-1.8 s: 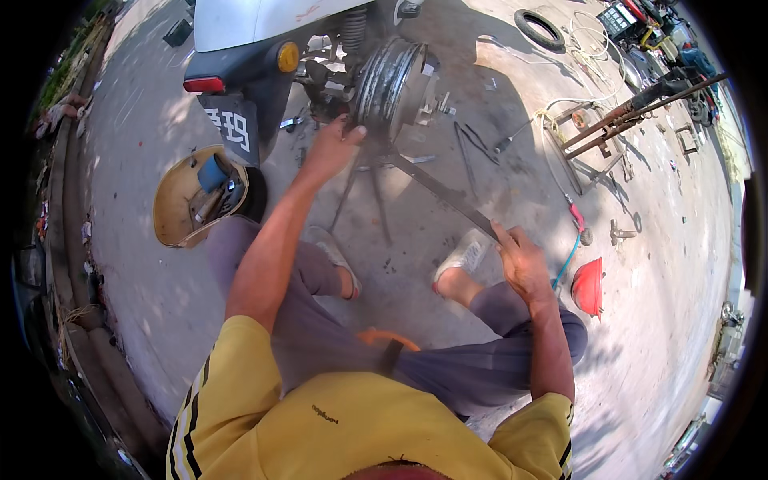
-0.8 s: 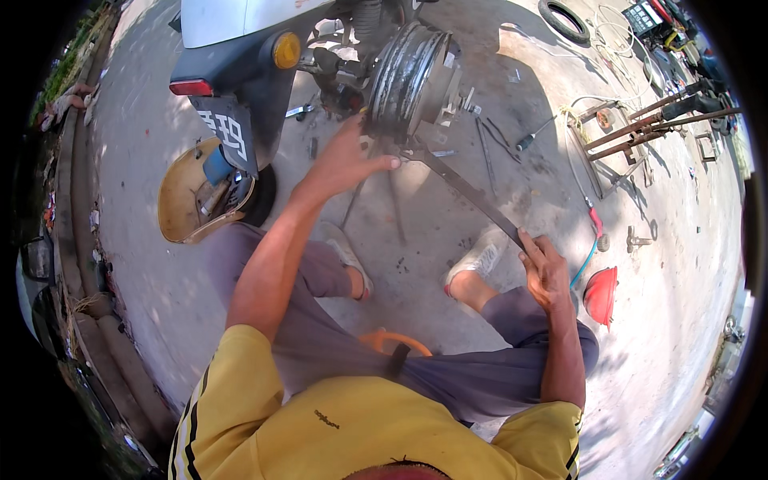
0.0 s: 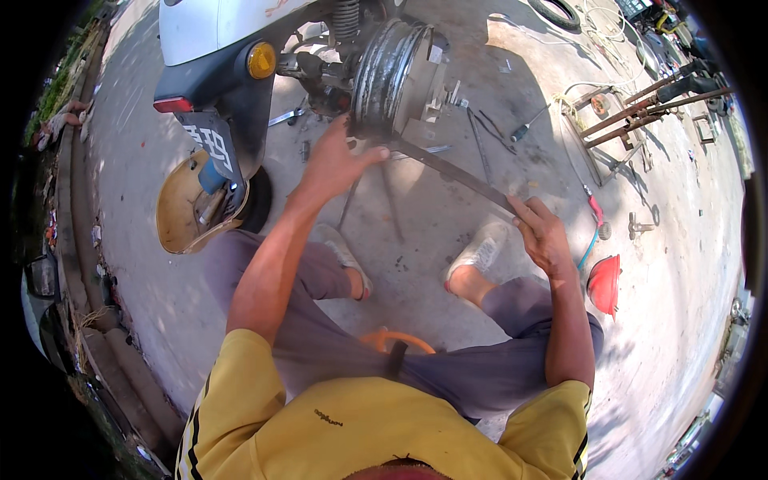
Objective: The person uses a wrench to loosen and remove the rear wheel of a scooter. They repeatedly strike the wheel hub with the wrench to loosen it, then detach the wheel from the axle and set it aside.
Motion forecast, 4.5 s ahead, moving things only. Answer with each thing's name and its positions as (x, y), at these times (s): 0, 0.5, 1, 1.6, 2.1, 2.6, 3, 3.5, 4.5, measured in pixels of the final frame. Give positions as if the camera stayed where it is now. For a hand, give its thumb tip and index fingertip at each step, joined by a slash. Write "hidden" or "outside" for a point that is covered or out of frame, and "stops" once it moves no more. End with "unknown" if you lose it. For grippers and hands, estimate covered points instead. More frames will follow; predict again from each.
long flat metal wrench: (458, 175) (455, 186) (467, 186) (471, 161) (479, 151) (480, 164) (477, 167) (474, 152) (468, 164)
silver scooter wheel hub: (397, 79) (396, 78) (400, 80) (406, 73) (407, 75) (411, 73) (413, 70) (408, 68) (406, 74)
left hand: (383, 153)/(361, 117) (383, 148)/(369, 115) (384, 153)/(364, 114) (376, 112)/(359, 89) (386, 112)/(369, 87) (386, 113)/(371, 88) (390, 111)/(373, 88) (387, 110)/(369, 86) (380, 111)/(359, 87)
right hand: (519, 223)/(512, 197) (508, 246)/(508, 217) (513, 236)/(521, 225) (522, 214)/(538, 214) (527, 198)/(554, 204) (519, 206)/(546, 216) (517, 214)/(544, 225) (524, 202)/(547, 210) (513, 210)/(538, 221)

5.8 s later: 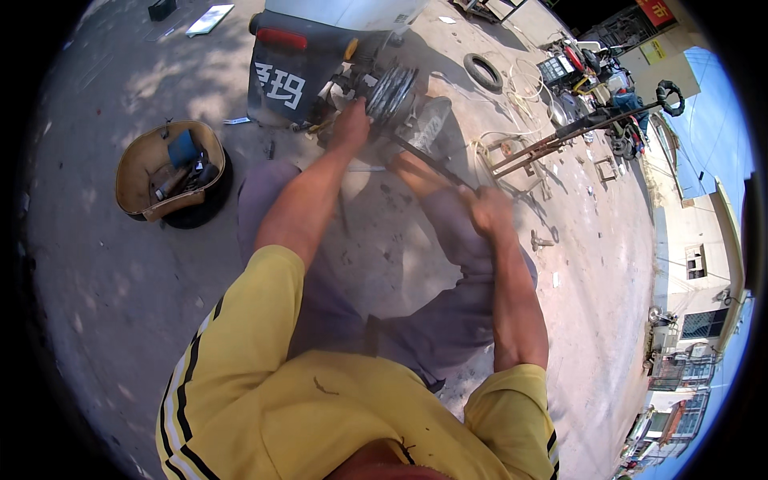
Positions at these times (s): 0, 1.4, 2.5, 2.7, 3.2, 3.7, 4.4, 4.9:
long flat metal wrench: (432, 163) (480, 148) (461, 179) (460, 181) (447, 178) (439, 176) stops
left hand: (370, 118)/(362, 99) (358, 111)/(348, 101) (377, 91)/(371, 88) (370, 97)/(365, 93) (372, 93)/(364, 89) (369, 101)/(359, 91) (385, 111)/(373, 90) (385, 129)/(390, 104)
right hand: (462, 187)/(479, 197) (477, 193)/(480, 212) (461, 224)/(465, 242) (459, 225)/(463, 243) (451, 223)/(452, 240) (448, 215)/(449, 235) (454, 222)/(453, 240) (454, 220)/(455, 239)

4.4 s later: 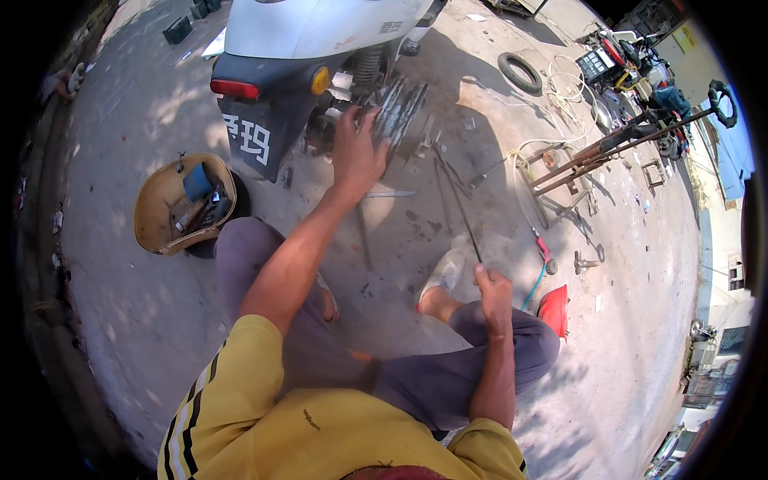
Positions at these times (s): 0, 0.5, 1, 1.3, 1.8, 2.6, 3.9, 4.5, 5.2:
long flat metal wrench: (461, 209) (457, 207) (447, 218) (453, 218) (445, 237) (432, 249) (440, 198) (448, 190) (453, 185)
silver scooter wheel hub: (402, 116) (401, 115) (405, 115) (409, 116) (391, 121) (360, 122) (391, 120) (399, 121) (404, 118)
left hand: (392, 141)/(376, 115) (392, 162)/(396, 132) (396, 152)/(375, 114) (398, 144)/(375, 112) (369, 167)/(349, 139) (332, 169)/(326, 157) (357, 142)/(355, 133) (371, 136)/(367, 123) (377, 134)/(371, 120)
right hand: (477, 266)/(476, 284) (475, 266)/(478, 285) (471, 268)/(481, 285) (474, 267)/(483, 284) (469, 275)/(486, 289) (460, 279)/(483, 280) (474, 233)/(490, 243) (483, 227)/(500, 240) (487, 222)/(505, 235)

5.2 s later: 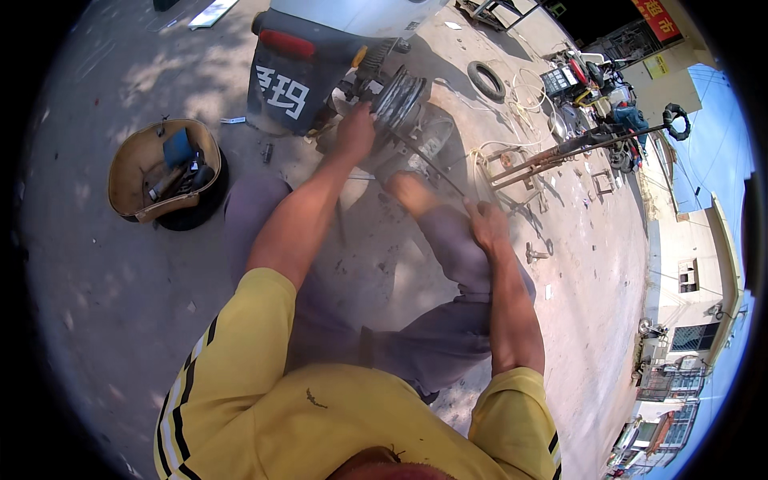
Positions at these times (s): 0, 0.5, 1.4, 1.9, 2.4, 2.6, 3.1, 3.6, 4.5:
long flat metal wrench: (434, 168) (434, 169) (454, 175) (444, 183) (438, 188) (435, 187) (429, 199) (420, 190) (418, 194)
left hand: (373, 116)/(368, 104) (373, 115)/(367, 103) (356, 132)/(352, 118) (364, 123)/(355, 111) (355, 140)/(349, 132) (360, 131)/(352, 122) (352, 140)/(345, 130) (354, 137)/(345, 127) (360, 139)/(350, 131)
right hand: (464, 200)/(476, 214) (465, 203)/(475, 215) (480, 209)/(483, 228) (470, 214)/(478, 234) (465, 216)/(474, 234) (464, 217)/(473, 235) (458, 222)/(470, 238) (450, 216)/(463, 230) (445, 220)/(460, 235)

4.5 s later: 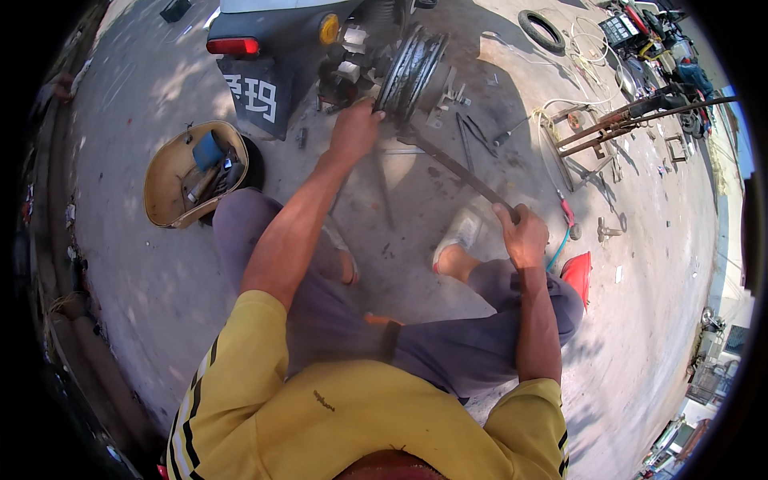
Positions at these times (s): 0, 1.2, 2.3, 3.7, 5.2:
long flat metal wrench: (462, 173) (444, 182) (459, 172) (436, 186) (417, 168)
silver scooter wheel hub: (416, 74) (401, 75) (393, 75) (366, 70) (353, 75)
left hand: (385, 115)/(373, 107) (368, 118)/(363, 107) (359, 110)/(354, 107) (340, 126)/(337, 120) (338, 134)/(336, 130)
right hand: (495, 205)/(515, 221) (476, 222)/(493, 227) (491, 194)/(505, 198) (465, 192)/(482, 206) (450, 165)/(462, 168)

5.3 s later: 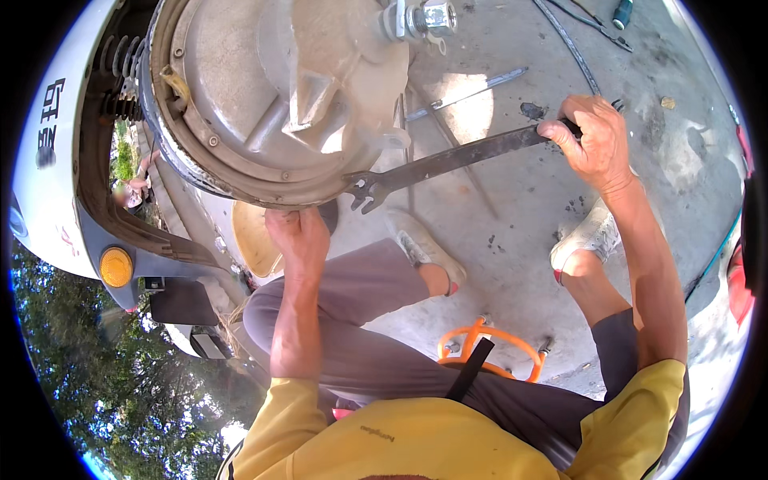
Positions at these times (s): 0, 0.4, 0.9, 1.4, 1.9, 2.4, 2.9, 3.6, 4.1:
long flat metal wrench: (474, 151) (445, 174) (468, 154) (490, 159) (465, 168) (492, 151) (544, 115) (505, 166) (542, 108)
silver scooter wheel hub: (271, 84) (287, 78) (272, 55) (274, 39) (276, 26) (285, 35) (286, 35) (276, 32) (291, 18)
left hand: (308, 184)/(308, 174) (279, 174)/(282, 161) (258, 131)/(258, 108) (274, 102)/(269, 76) (286, 97)/(281, 73) (300, 120)/(292, 94) (308, 111)/(299, 86) (299, 104)/(296, 88) (316, 88)/(307, 69)
right hand: (536, 131)/(568, 123) (527, 172)/(561, 183) (559, 244)/(586, 243) (569, 282)/(603, 267) (550, 311)/(598, 294) (570, 276)/(624, 256) (625, 238)/(665, 224) (600, 320)/(662, 287) (659, 272)/(700, 230)

